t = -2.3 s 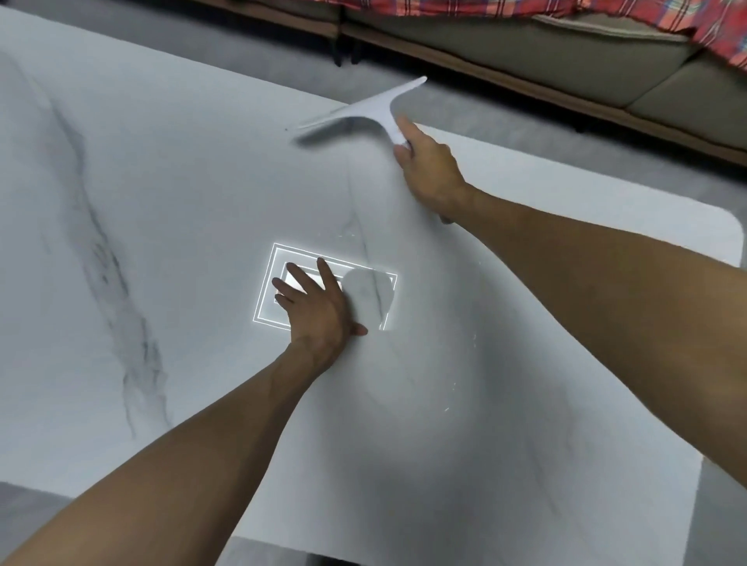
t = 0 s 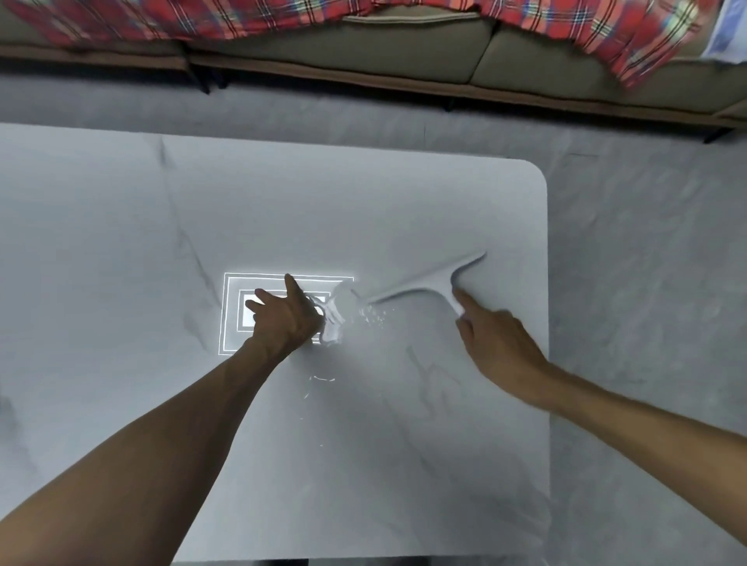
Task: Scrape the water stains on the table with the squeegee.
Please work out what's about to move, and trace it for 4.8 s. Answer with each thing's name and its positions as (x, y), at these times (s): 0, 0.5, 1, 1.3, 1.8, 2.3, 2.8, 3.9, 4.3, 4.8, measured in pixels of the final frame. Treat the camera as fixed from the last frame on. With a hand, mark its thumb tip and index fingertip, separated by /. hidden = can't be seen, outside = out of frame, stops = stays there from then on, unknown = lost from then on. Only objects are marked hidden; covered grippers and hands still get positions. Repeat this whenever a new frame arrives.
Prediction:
white squeegee with gray handle: (441, 284) (463, 223) (523, 178) (535, 196) (531, 289) (491, 287) (368, 222) (285, 356) (341, 484) outside
left hand: (311, 315)/(288, 278) (310, 318)/(288, 277) (302, 314)/(290, 300) (304, 325)/(292, 313) (299, 307)/(281, 292) (287, 308)/(277, 292) (213, 431)/(204, 385) (203, 564)/(198, 535) outside/(228, 539) outside
right hand: (457, 324)/(453, 289) (469, 267)/(469, 237) (528, 203)/(527, 183) (539, 233)/(538, 214) (537, 314)/(537, 293) (492, 328)/(488, 307) (374, 242)/(370, 239) (303, 383)/(293, 371) (395, 504)/(365, 478) (197, 559)/(180, 535)

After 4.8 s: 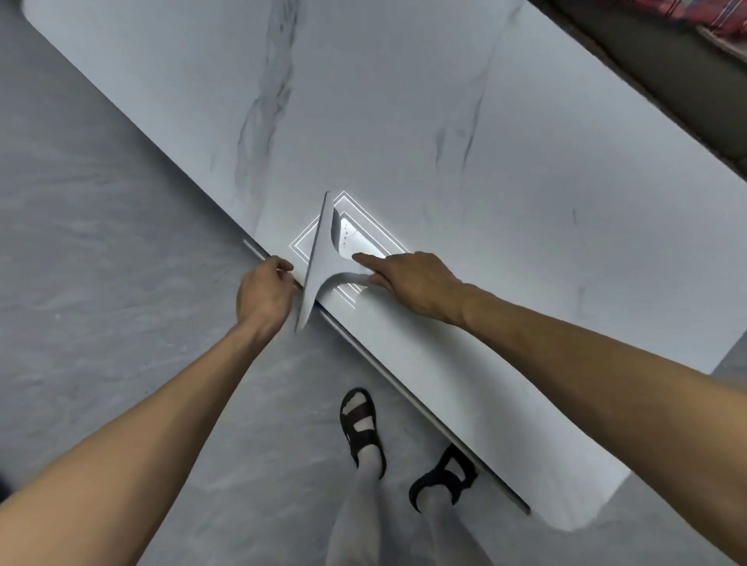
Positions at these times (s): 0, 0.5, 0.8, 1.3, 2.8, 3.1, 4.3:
white squeegee with gray handle: (330, 266) (440, 306) (537, 374) (422, 372) (626, 355) (698, 280) outside
left hand: (282, 274)/(289, 268) (349, 322)/(355, 301) (366, 337)/(372, 313) (394, 358)/(394, 333) (498, 357)/(491, 305) (513, 370)/(497, 299) (519, 366)/(505, 300)
right hand: (371, 273)/(359, 254) (488, 341)/(476, 315) (585, 411)/(569, 377) (466, 394)/(450, 369) (671, 389)/(655, 363) (723, 315)/(716, 287) (733, 383)/(746, 365)

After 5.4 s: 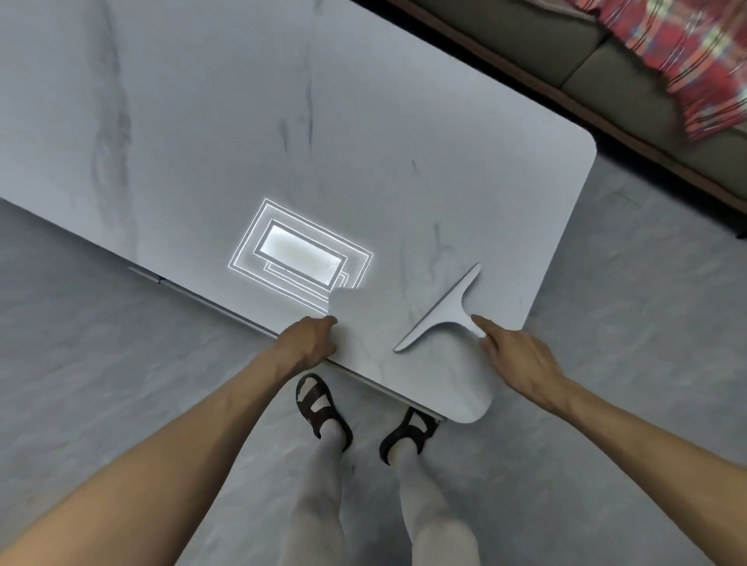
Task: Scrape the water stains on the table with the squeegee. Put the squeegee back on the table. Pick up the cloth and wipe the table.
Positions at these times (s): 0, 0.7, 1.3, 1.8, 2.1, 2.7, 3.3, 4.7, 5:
white squeegee with gray handle: (453, 312) hidden hidden hidden hidden outside outside outside outside
left hand: (330, 343)/(333, 317) (475, 440)/(468, 454) outside unknown
right hand: (484, 332)/(475, 308) (607, 391)/(613, 413) outside unknown

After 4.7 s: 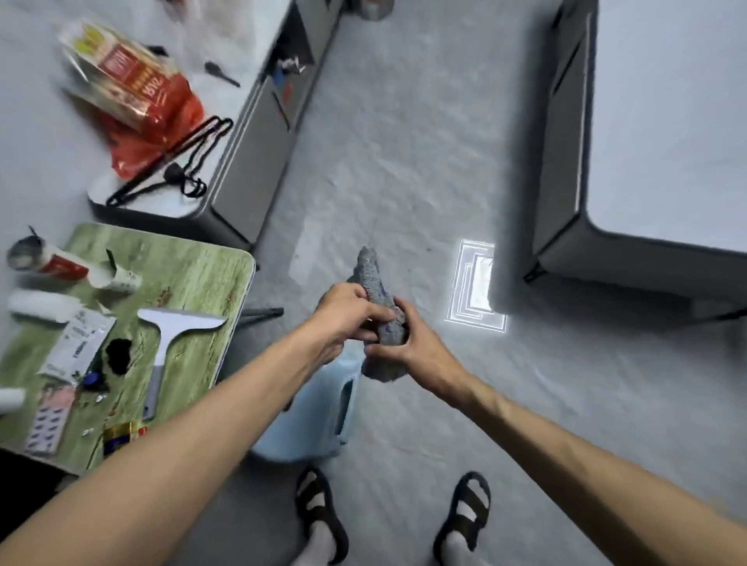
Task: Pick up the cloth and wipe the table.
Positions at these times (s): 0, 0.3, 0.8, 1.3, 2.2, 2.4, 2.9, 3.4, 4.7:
gray frayed cloth: (381, 317) (575, 240) outside outside (701, 148) (642, 149) (638, 178) (721, 185) (614, 219)
left hand: (400, 315)/(388, 303) (628, 194)/(622, 180) outside/(732, 122) outside/(743, 162) (608, 149)/(586, 150) (599, 143)/(580, 151) (627, 177)/(604, 174) (633, 182)/(607, 176) (615, 180)/(592, 176)
right hand: (378, 349)/(393, 299) (629, 238)/(615, 216) outside outside (682, 135)/(677, 130) (632, 149)/(616, 149) (664, 191)/(650, 191) (728, 176)/outside (616, 208)/(618, 196)

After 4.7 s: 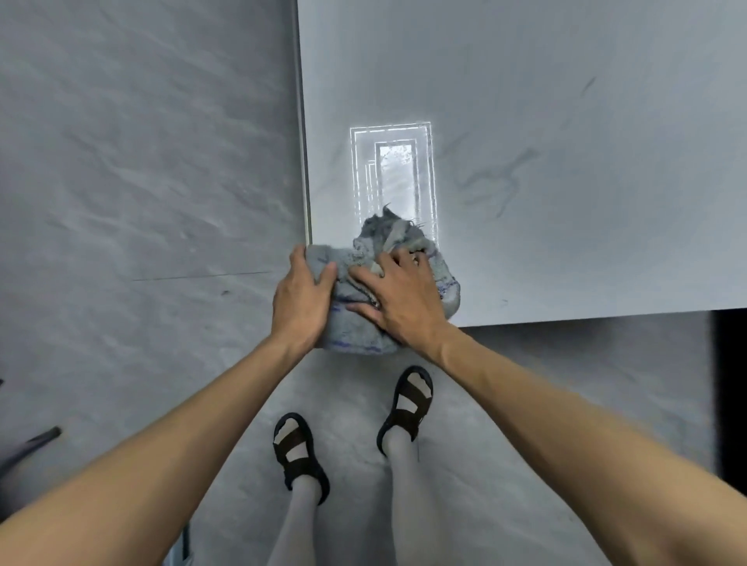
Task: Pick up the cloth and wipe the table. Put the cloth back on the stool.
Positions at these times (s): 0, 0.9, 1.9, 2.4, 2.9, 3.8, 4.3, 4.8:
gray frayed cloth: (376, 286) (508, 270) (410, 254) (483, 149) (430, 267) outside outside outside
left hand: (331, 261)/(309, 245) (426, 284)/(401, 239) (345, 265)/(324, 226) (317, 261)/(306, 234) (330, 321)/(307, 318) outside outside outside
right hand: (349, 301)/(358, 269) (497, 270)/(514, 249) (399, 254)/(380, 239) (480, 134)/(495, 113) (418, 259)/(420, 235) (21, 536)/(61, 529) outside outside

